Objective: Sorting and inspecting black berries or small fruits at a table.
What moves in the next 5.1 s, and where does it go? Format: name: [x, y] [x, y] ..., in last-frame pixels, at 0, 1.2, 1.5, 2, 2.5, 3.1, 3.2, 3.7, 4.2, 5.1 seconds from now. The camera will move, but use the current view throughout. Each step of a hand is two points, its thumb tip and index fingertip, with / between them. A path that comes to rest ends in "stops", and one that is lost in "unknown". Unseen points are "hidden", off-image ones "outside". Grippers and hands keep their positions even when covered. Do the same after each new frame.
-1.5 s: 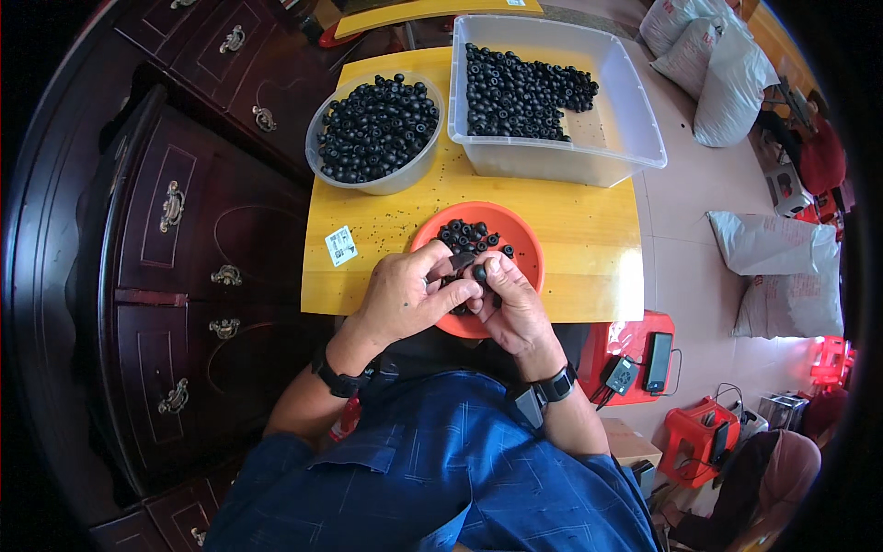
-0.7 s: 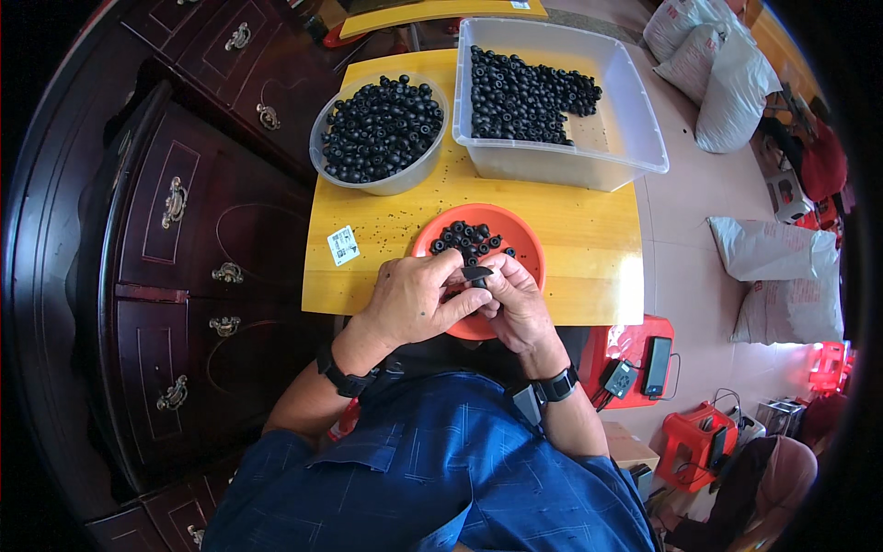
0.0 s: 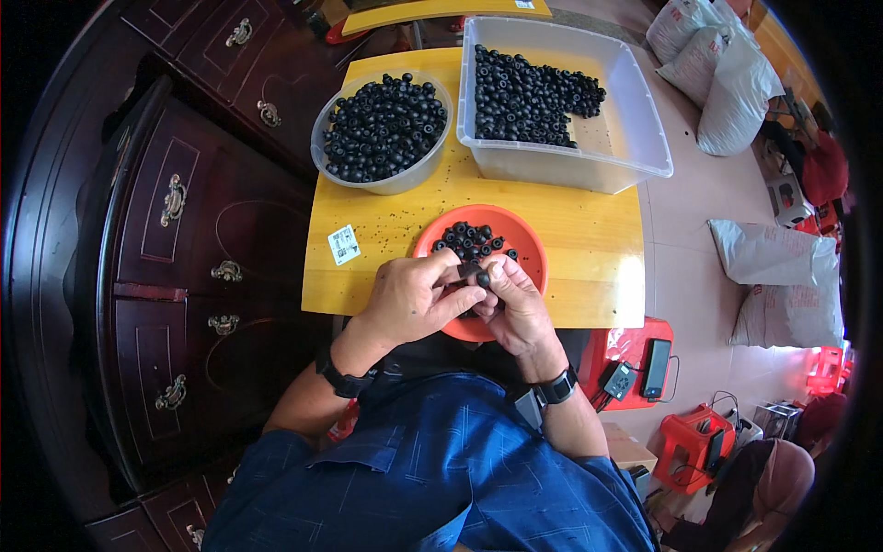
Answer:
small dark knife blade: [468, 269] [480, 289] [471, 271] [472, 275] [462, 264] [469, 271] [469, 270] [477, 278] [463, 270] [410, 221]
left hand: [482, 294]/[455, 284] [477, 300]/[477, 274] [468, 285]/[474, 266] [466, 286]/[481, 259] [471, 277]/[449, 275] [487, 297]/[463, 278] [488, 296]/[467, 273] [486, 293]/[453, 290] [471, 285]/[468, 258] [415, 239]/[408, 219]
right hand: [497, 261]/[486, 269] [491, 261]/[456, 253] [485, 271]/[464, 262] [488, 264]/[473, 266] [501, 263]/[482, 265] [497, 270]/[479, 267] [497, 271]/[481, 269] [493, 265]/[481, 267] [495, 268]/[479, 264] [497, 257]/[474, 257]

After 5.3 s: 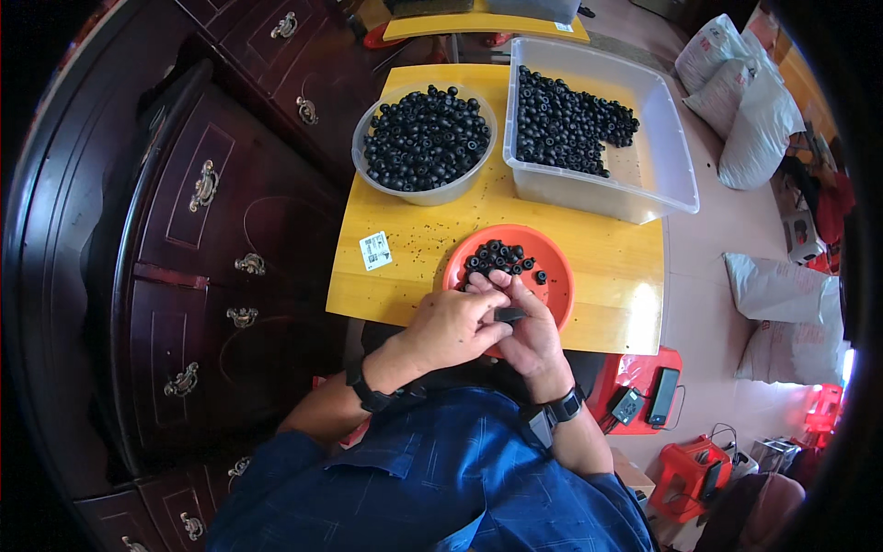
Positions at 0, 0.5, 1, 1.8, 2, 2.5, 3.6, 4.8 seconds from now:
small dark knife blade: [509, 313] [505, 296] [495, 278] [505, 288] [505, 287] [498, 280] [448, 243] [382, 180]
black berry: [516, 313] [513, 301] [509, 288] [506, 296] [505, 296] [504, 293] [451, 261] hidden
left hand: [505, 326]/[506, 303] [495, 294]/[506, 271] [501, 296]/[484, 286] [515, 309]/[486, 293] [515, 309]/[485, 294] [515, 308]/[482, 293] [449, 267]/[443, 257] [399, 206]/[388, 211]
right hand: [520, 276]/[494, 274] [519, 281]/[496, 276] [527, 282]/[515, 281] [524, 286]/[506, 282] [524, 285]/[506, 284] [523, 284]/[508, 285] [526, 305]/[517, 294] [605, 465]/[586, 455]

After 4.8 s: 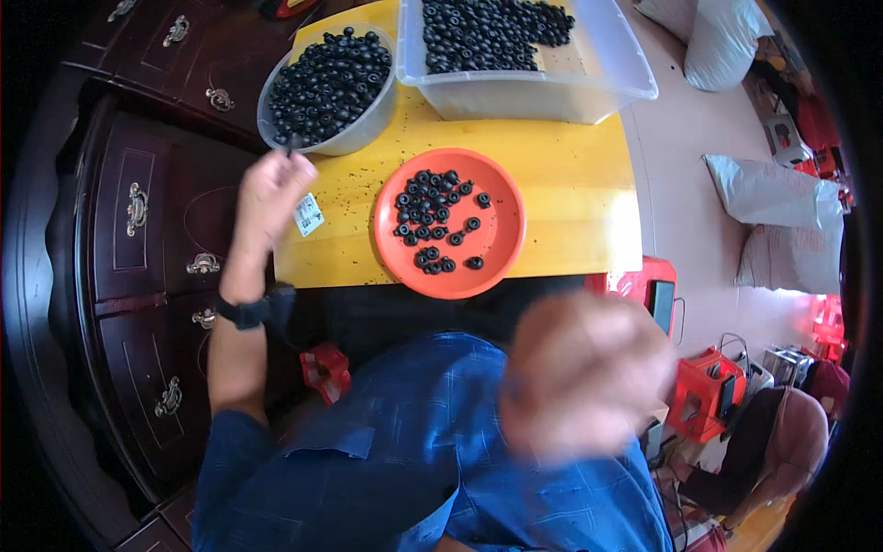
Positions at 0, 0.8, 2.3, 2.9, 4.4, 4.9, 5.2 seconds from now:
small dark knife blade: [290, 145] [382, 214] [421, 238] [423, 236] [417, 230] [428, 239] [430, 243]
handful of black berries: [458, 264] [427, 258] [447, 267] [438, 276] [450, 276] stops
left hand: [312, 166]/[305, 174] [386, 230]/[380, 221] [418, 254]/[417, 228] [421, 251]/[424, 227] [418, 247]/[404, 239] [441, 266]/[415, 244] [442, 262]/[407, 254]
right hand: [551, 444]/[526, 427] [430, 298]/[431, 260] [453, 219]/[433, 237] [438, 230]/[422, 241] [454, 226]/[425, 239] [444, 232]/[423, 249] [445, 228]/[425, 241]

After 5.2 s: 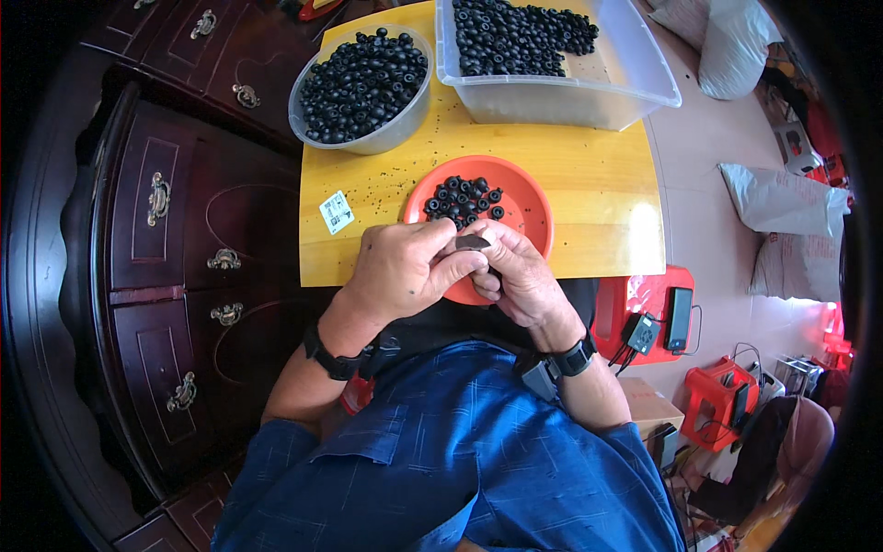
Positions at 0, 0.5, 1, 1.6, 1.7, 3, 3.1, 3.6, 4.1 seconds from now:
small dark knife blade: [470, 241] [469, 234] [467, 228] [467, 224] [466, 222] [456, 234] [468, 238] [486, 238] [489, 238]
handful of black berries: [494, 273] [494, 272] [494, 267] [491, 255] [490, 253] [474, 253] [481, 257] [495, 258] [497, 260]
left hand: [482, 261]/[446, 252] [481, 258]/[447, 242] [482, 252]/[447, 240] [475, 239]/[439, 238] [476, 239]/[439, 238] [456, 250]/[454, 221] [459, 253]/[460, 226] [477, 256]/[479, 228] [474, 252]/[469, 224]
right hand: [486, 228]/[464, 239] [483, 228]/[466, 237] [483, 223]/[466, 235] [477, 214]/[462, 225] [477, 213]/[462, 225] [477, 204]/[442, 204] [472, 209]/[438, 208] [494, 218]/[466, 206] [494, 218]/[465, 203]

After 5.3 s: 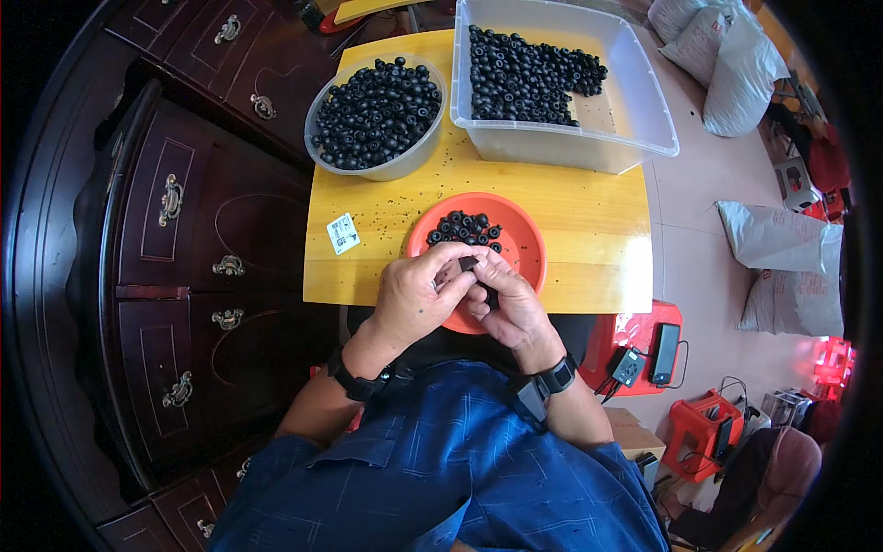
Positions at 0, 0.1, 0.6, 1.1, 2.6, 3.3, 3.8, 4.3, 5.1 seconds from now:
small dark knife blade: [468, 262] [466, 263] [456, 258] [469, 262] [471, 260] [485, 283] [465, 253] stops
left hand: [470, 274]/[474, 252] [472, 275]/[476, 252] [467, 278]/[446, 270] [483, 284]/[456, 270] [475, 274]/[469, 255] [481, 296]/[481, 271] [468, 266]/[462, 243] [470, 270]/[475, 244] [478, 278]/[448, 272]
right hand: [483, 253]/[469, 256] [486, 253]/[469, 254] [491, 251]/[471, 252] [485, 259]/[480, 267] [486, 251]/[476, 259] [497, 243]/[469, 237] [495, 246]/[473, 241] [487, 253]/[475, 257] [492, 254]/[477, 258]

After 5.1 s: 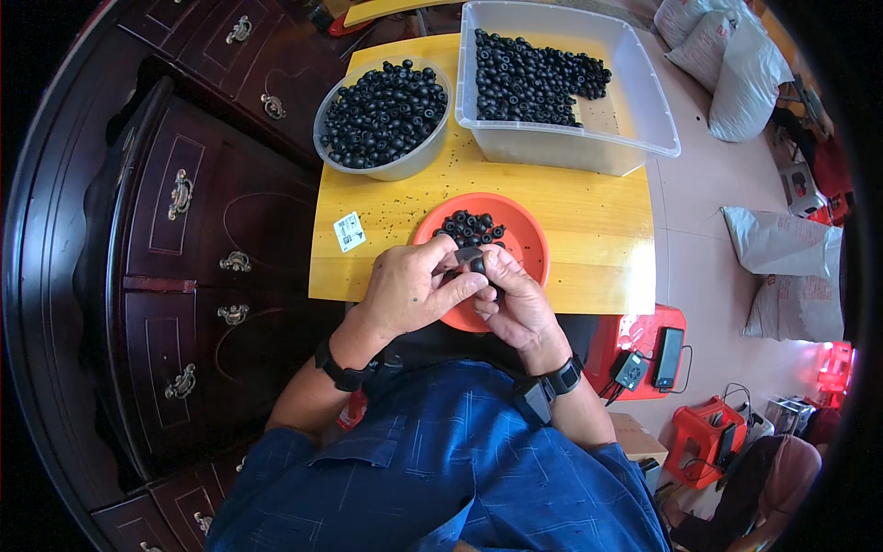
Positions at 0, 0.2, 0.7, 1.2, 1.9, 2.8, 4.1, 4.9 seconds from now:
small dark knife blade: [468, 254] [471, 259] [477, 268] [463, 241] [491, 279] [439, 235] [464, 253] [433, 204]
handful of black berries: [498, 294] [498, 296] [498, 298] [490, 291] hidden hidden hidden [472, 271]
left hand: [480, 276]/[451, 270] [487, 283]/[455, 272] [486, 282]/[455, 279] [463, 260]/[456, 249] [483, 289]/[476, 273] [459, 257]/[471, 259] [477, 276]/[456, 260] [438, 223]/[430, 195]
right hand: [495, 253]/[481, 257] [492, 256]/[479, 258] [494, 256]/[484, 260] [491, 255]/[474, 254] [491, 250]/[457, 248] [483, 256]/[475, 262] [487, 253]/[481, 259] [495, 246]/[468, 244]

